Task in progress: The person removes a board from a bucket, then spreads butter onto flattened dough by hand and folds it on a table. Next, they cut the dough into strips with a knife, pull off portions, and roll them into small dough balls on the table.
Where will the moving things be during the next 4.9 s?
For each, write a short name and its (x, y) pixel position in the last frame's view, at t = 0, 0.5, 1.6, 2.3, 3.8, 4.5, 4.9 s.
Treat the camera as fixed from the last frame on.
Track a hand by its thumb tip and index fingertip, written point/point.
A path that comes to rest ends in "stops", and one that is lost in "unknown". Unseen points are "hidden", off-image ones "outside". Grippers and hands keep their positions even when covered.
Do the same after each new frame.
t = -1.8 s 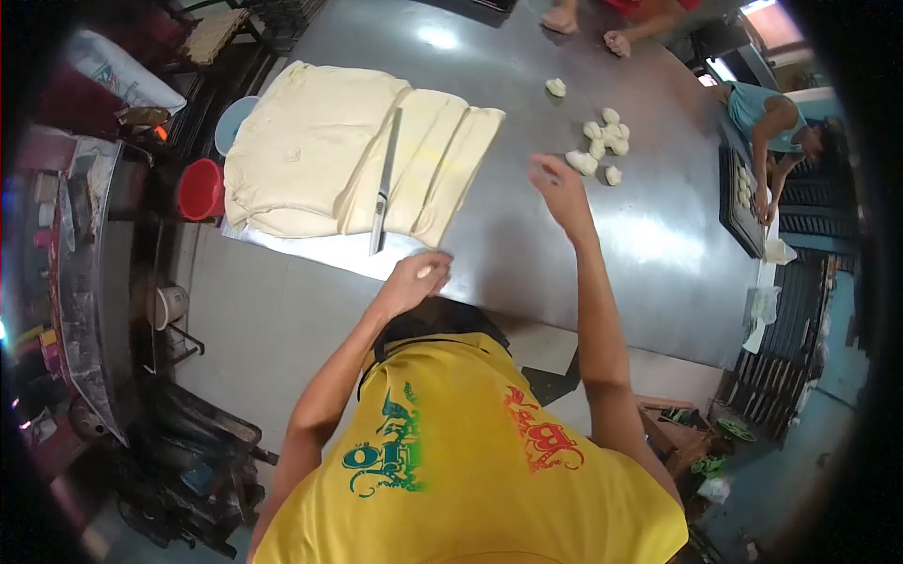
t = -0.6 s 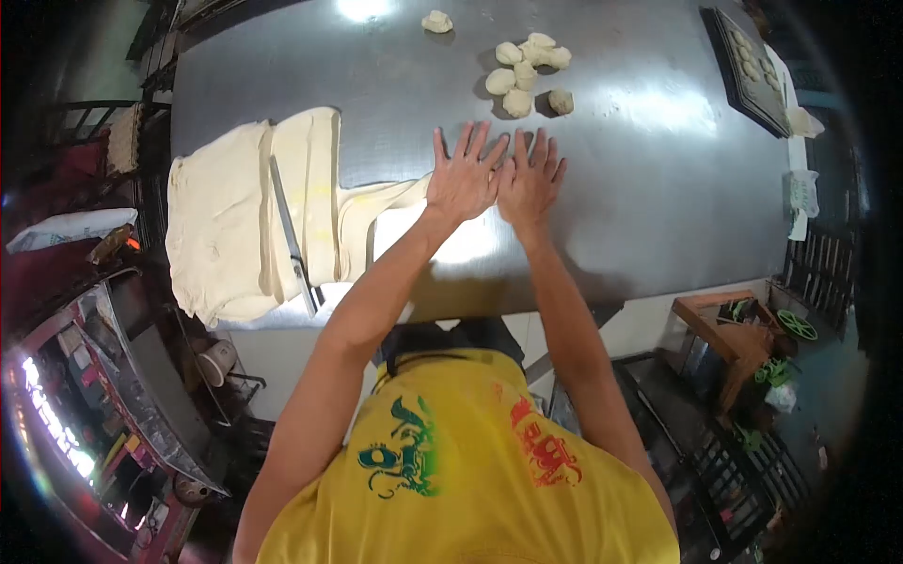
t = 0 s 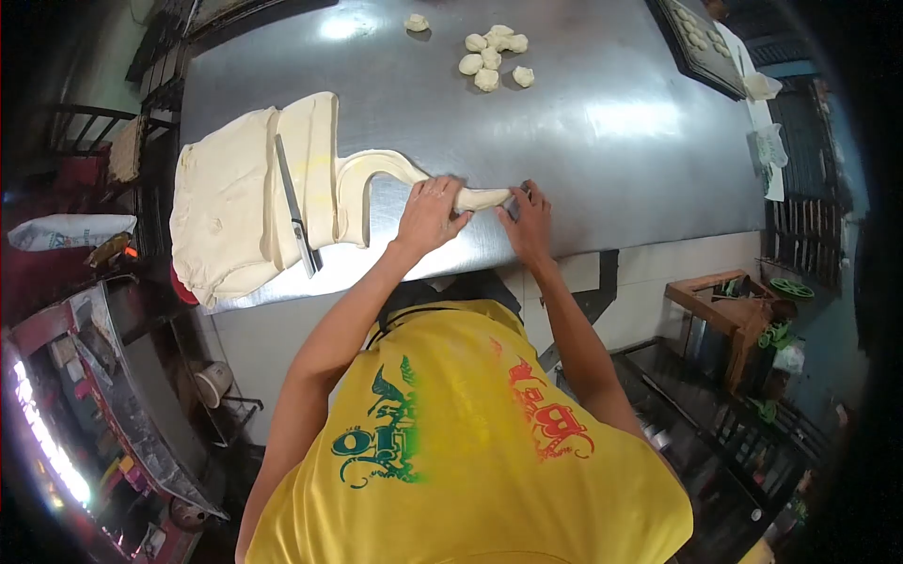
long dough strip: (395, 164) (376, 182) (366, 179) (371, 185) (401, 193) (405, 204) (371, 218)
cluster of dough balls: (492, 52) (492, 52) (492, 52) (492, 52) (492, 52) (492, 52) outside
left hand: (472, 214)/(467, 183) (472, 232)/(463, 230) (439, 205)/(426, 206) (451, 223)/(443, 218) (391, 208)/(385, 186) (433, 201)/(430, 214) (394, 232)/(395, 240)
right hand: (502, 207)/(509, 187) (472, 202)/(479, 212) (429, 260)/(433, 256) (446, 208)/(457, 218) (460, 180)/(466, 164) (448, 160)/(439, 141) (487, 14)/(495, 0)

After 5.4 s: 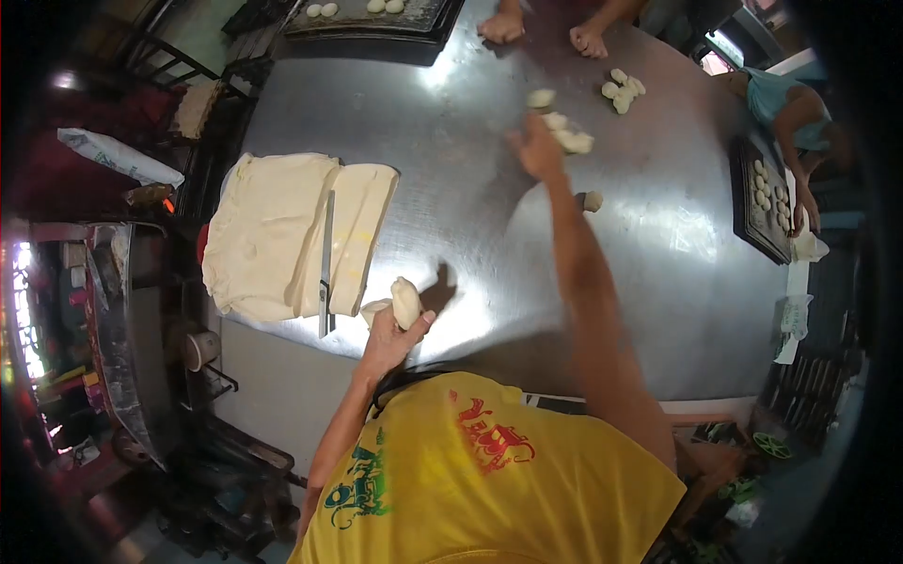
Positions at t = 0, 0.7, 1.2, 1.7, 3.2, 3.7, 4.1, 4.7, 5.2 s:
long dough strip: (397, 306) (401, 332) (403, 344) (399, 331) (424, 349) (450, 349) (434, 318) (460, 350) (445, 346)
small dough ball: (576, 142) (665, 172) stops
left hand: (430, 312)/(422, 318) (468, 356)/(461, 346) (465, 369)/(472, 328) (464, 357)/(453, 342) (469, 349)/(461, 346) (457, 364)/(454, 350) (452, 334)/(448, 331) (463, 349)/(450, 343) (446, 360)/(445, 350)
right hand: (515, 134)/(531, 115) (471, 336)/(474, 337) (463, 372)/(476, 344) (454, 399)/(457, 399) (462, 366)/(473, 377) (466, 348)/(470, 336) (425, 403)/(431, 392) (456, 384)/(455, 383) (456, 345)/(457, 336)

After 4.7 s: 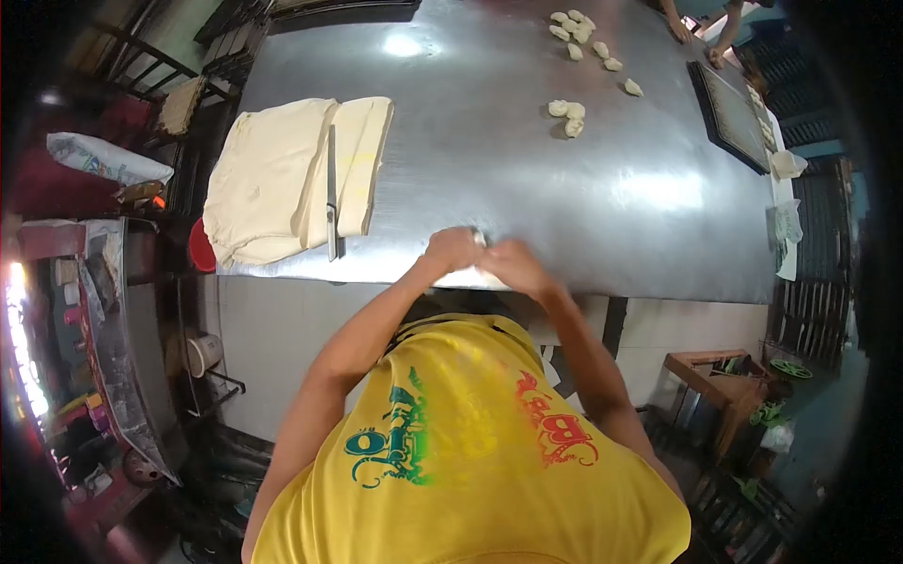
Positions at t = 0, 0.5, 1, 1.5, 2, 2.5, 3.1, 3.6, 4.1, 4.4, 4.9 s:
long knife: (332, 195) (332, 195) (332, 195) (332, 195) (332, 195) (338, 179) (269, 246) (291, 198) stops
long dough strip: (477, 240) (462, 236) (446, 231) (465, 262) hidden hidden hidden hidden hidden hidden hidden
chunk of dough: hidden hidden hidden hidden hidden hidden (209, 258) (192, 247) (419, 240) (456, 247) (435, 248)
left hand: (480, 245)/(465, 245) (465, 250)/(462, 243) (454, 245)/(456, 224) (466, 264)/(454, 266) (262, 209)/(246, 197) (207, 215)/(187, 203) (211, 258)/(208, 250) (197, 246)/(191, 228) (427, 253)/(417, 204) (461, 264)/(456, 255) (438, 257)/(424, 250)
right hand: (481, 266)/(479, 270) (473, 227)/(472, 225) (457, 225)/(471, 206) (463, 242)/(472, 252) (404, 195)/(411, 184) (326, 218)/(334, 211) (263, 269)/(252, 249) (226, 277)/(224, 247) (419, 258)/(430, 226) (458, 246)/(462, 233) (441, 240)/(448, 245)

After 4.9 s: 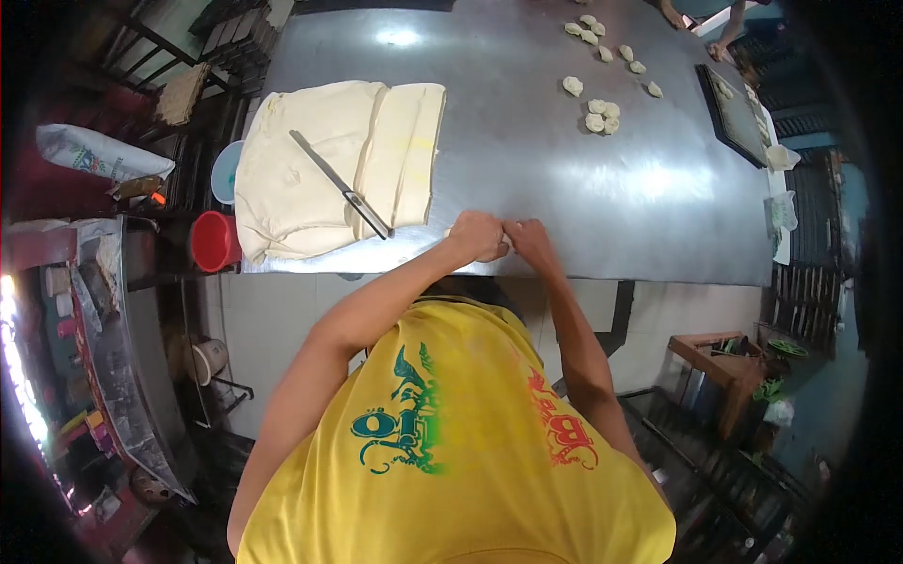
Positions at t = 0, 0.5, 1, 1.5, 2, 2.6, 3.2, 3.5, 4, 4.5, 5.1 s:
chunk of dough: (499, 237) (503, 211) (520, 241) (525, 224) (492, 232) (540, 251) (540, 261) hidden hidden hidden hidden
small dough ball: hidden hidden hidden hidden hidden hidden hidden hidden (465, 117) (441, 104) (441, 104)
left hand: (507, 246)/(489, 239) (517, 231)/(512, 209) (524, 246)/(510, 244) (533, 248)/(533, 195) (504, 239)/(489, 234) (538, 261)/(529, 256) (540, 211)/(552, 251) (521, 209)/(523, 236) (268, 184)/(270, 171) (263, 194)/(265, 180) (41, 328)/(37, 290)
right hand: (505, 229)/(508, 234) (522, 206)/(529, 198) (519, 229)/(524, 238) (529, 215)/(534, 201) (507, 250)/(503, 249) (543, 236)/(545, 236) (544, 247)/(541, 229) (536, 204)/(529, 206) (374, 174)/(380, 155) (203, 341)/(198, 320) (202, 341)/(198, 319)

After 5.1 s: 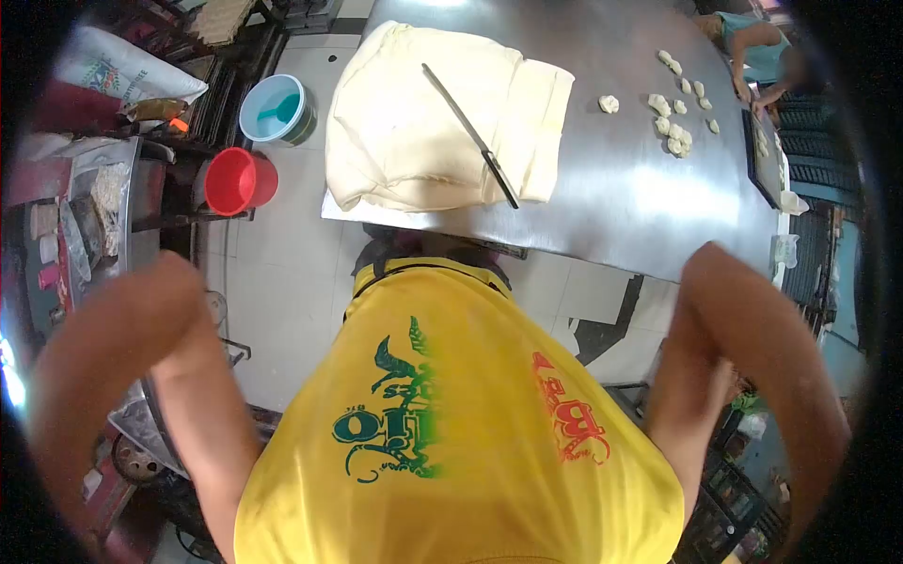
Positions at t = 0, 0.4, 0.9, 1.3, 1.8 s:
right hand: (521, 320)/(489, 286) (517, 333)/(484, 300) (570, 298)/(531, 256) (491, 154)/(496, 142) (484, 163)/(493, 154)

